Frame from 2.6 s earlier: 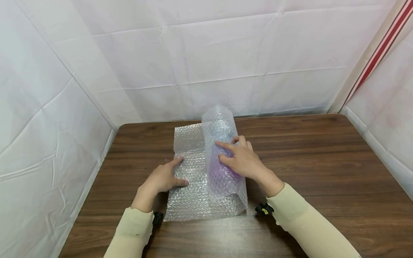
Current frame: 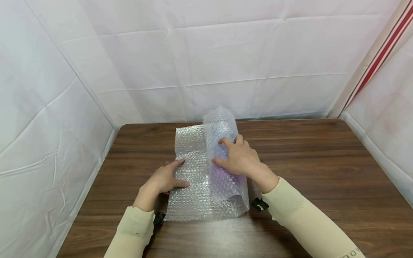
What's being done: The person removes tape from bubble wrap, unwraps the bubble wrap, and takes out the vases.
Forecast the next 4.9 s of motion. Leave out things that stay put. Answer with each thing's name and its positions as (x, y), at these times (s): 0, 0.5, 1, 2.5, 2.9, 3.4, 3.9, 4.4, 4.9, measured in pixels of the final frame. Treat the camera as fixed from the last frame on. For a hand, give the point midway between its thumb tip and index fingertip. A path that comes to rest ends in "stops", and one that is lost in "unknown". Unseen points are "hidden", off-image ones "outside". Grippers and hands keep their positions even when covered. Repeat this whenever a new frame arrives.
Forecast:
clear bubble wrap sheet: (209, 168) (210, 168) (210, 168) (211, 167) (213, 167) (215, 167) (218, 168) stops
right hand: (217, 150) (219, 145) (224, 143) (236, 136) (241, 136) (246, 136) (249, 137) (256, 139) (256, 142)

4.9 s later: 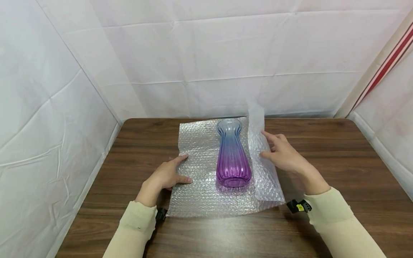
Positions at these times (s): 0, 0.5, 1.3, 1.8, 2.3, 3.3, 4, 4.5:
right hand: (261, 141) (262, 143) (264, 145) (267, 143) (270, 145) (275, 145) (279, 144) (281, 146)

